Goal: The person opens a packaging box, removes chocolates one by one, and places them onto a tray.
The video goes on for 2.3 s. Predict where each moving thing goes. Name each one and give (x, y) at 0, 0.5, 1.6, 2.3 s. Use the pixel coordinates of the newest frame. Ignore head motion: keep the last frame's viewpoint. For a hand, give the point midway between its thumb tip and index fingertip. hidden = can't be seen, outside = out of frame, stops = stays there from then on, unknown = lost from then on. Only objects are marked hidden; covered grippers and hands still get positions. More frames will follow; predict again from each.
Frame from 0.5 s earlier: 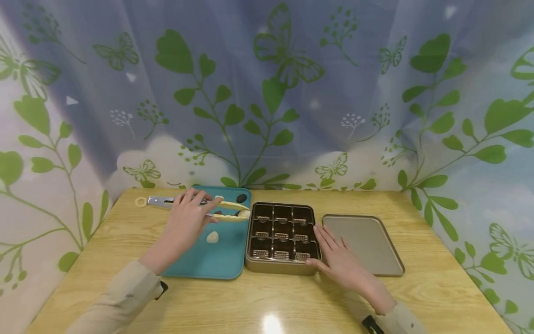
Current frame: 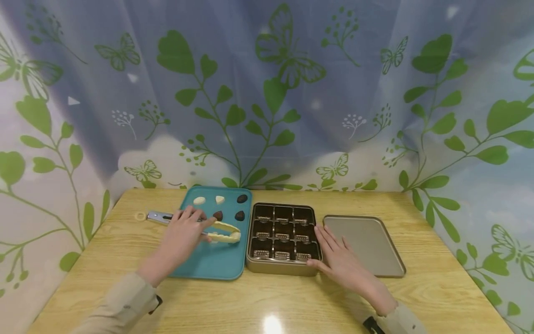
metal tongs with yellow tips: (190, 225) (188, 229) (138, 242) hidden
left hand: (218, 226) (217, 226) (159, 228) unknown

